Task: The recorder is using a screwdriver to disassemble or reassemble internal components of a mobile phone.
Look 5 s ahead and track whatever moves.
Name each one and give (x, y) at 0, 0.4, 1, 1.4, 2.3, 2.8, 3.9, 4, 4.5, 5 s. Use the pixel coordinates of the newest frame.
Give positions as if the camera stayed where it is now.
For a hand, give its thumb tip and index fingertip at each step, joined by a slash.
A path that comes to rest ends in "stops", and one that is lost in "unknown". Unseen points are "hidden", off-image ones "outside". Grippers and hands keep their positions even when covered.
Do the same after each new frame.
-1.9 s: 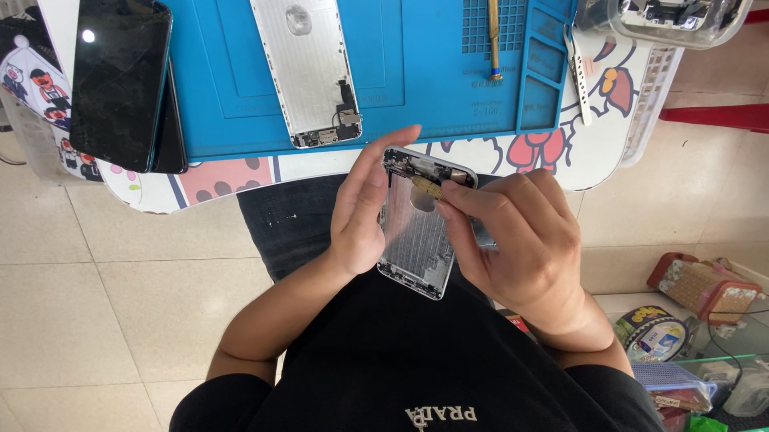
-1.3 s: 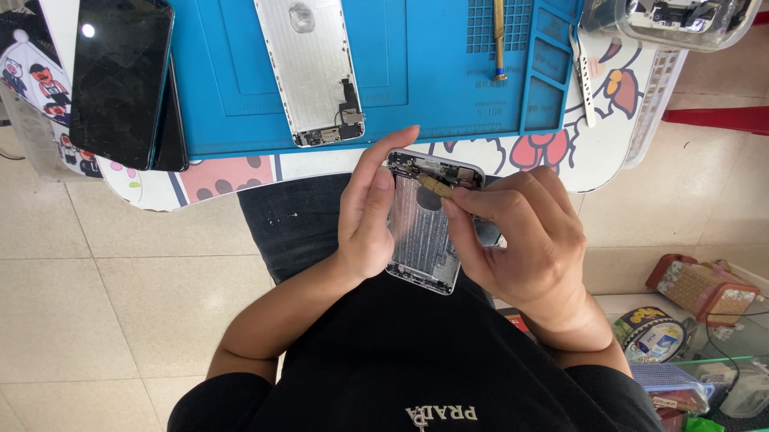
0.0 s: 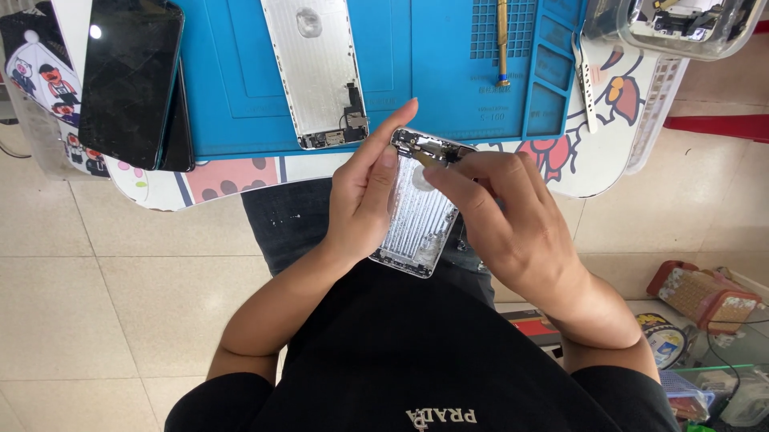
silver phone back housing: (421, 206) (421, 205) (421, 206) (422, 208) (403, 204) (408, 199) (413, 198) stops
gold precision screwdriver: (431, 161) (436, 157) (432, 162) (433, 163) (416, 153) (421, 150) (431, 155) (430, 157) (457, 170) (456, 170)
left hand: (390, 151)/(405, 108) (387, 147)/(403, 103) (384, 150)/(405, 108) (385, 151)/(407, 108) (374, 143)/(389, 98) (380, 142)/(394, 95) (381, 141)/(396, 93) (385, 140)/(396, 98) (378, 146)/(391, 99) (376, 149)/(393, 99)
right hand: (460, 194)/(435, 165) (444, 180)/(448, 154) (450, 181)/(448, 161) (452, 181)/(451, 162) (453, 184)/(430, 158) (447, 179)/(438, 148) (438, 175)/(449, 154) (429, 178)/(444, 155) (461, 172)/(488, 150) (463, 174)/(492, 150)

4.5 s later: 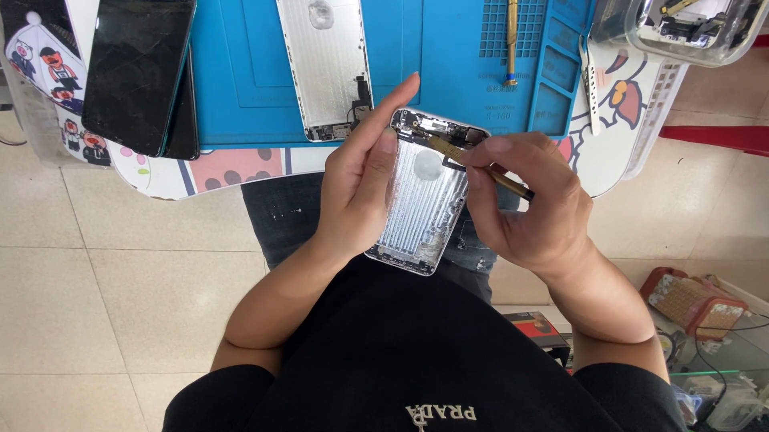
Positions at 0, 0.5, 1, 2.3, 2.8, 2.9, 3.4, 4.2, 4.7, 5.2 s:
gold precision screwdriver: (470, 161) (469, 161) (467, 162) hidden hidden hidden hidden hidden (442, 118) (441, 113)
left hand: (391, 134)/(406, 89) (389, 138)/(408, 89) (391, 140)/(408, 91) (423, 122)/(438, 101) (424, 122)/(445, 101) (423, 121)/(439, 98) (423, 120)/(447, 93) stops
right hand: (473, 164)/(504, 140) (474, 166)/(508, 140) (473, 168)/(504, 138) (449, 126)/(420, 81) (458, 115)/(440, 81) (462, 115)/(435, 96) (455, 120)/(467, 112) (451, 125)/(461, 114) (453, 130)/(458, 118) (456, 127)/(464, 115)

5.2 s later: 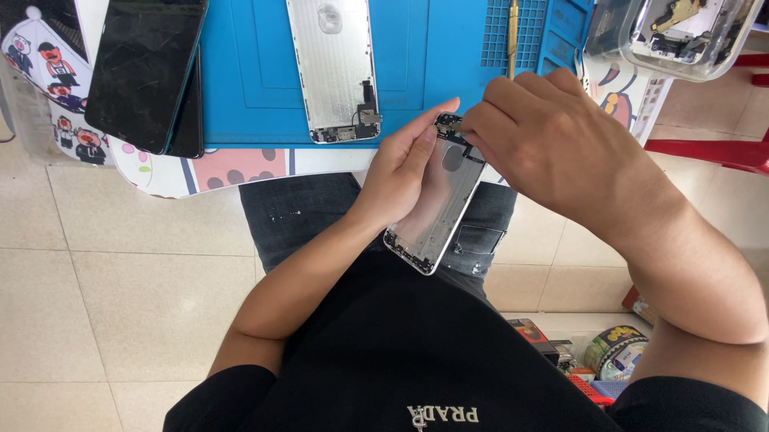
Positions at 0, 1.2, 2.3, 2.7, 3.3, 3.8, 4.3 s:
silver phone back housing: (443, 196) (443, 200) (479, 145) (487, 123) stops
gold precision screwdriver: (459, 127) hidden (508, 124) (483, 136) (480, 135) (480, 132) (518, 118)
left hand: (433, 130)/(458, 103) (436, 133)/(456, 107) (433, 123)/(432, 74) (435, 130)/(416, 82) (435, 133)/(415, 90) (434, 133)/(418, 92) (436, 134)/(419, 102)
right hand: (473, 140)/(482, 129) (493, 147)/(487, 131) (506, 128)/(506, 102) (493, 133)/(484, 120) (485, 132)/(482, 118) (487, 130)/(484, 114) (523, 114)/(516, 113)

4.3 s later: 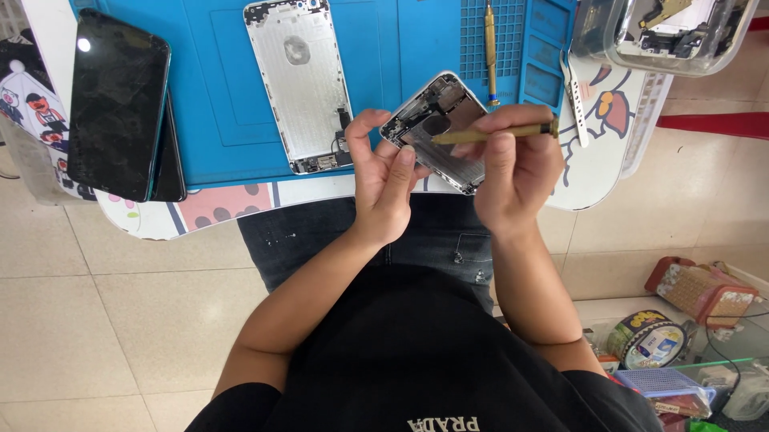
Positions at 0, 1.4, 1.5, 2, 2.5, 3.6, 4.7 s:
silver phone back housing: (457, 139) (444, 132) (444, 133) (441, 136) (440, 135) (425, 181) (424, 188)
gold precision screwdriver: (483, 134) (452, 128) (452, 129) (449, 135) (445, 128) (398, 133) (409, 133)
left hand: (408, 150)/(387, 119) (408, 157)/(382, 133) (408, 159)/(381, 132) (406, 160)/(380, 134) (404, 158)/(380, 134) (381, 133)/(374, 86) (383, 135)/(385, 89)
right hand: (486, 132)/(482, 127) (461, 124)/(462, 126) (462, 125)/(463, 124) (459, 131)/(461, 131) (451, 121)/(458, 129) (419, 152)/(418, 130) (425, 137)/(433, 131)

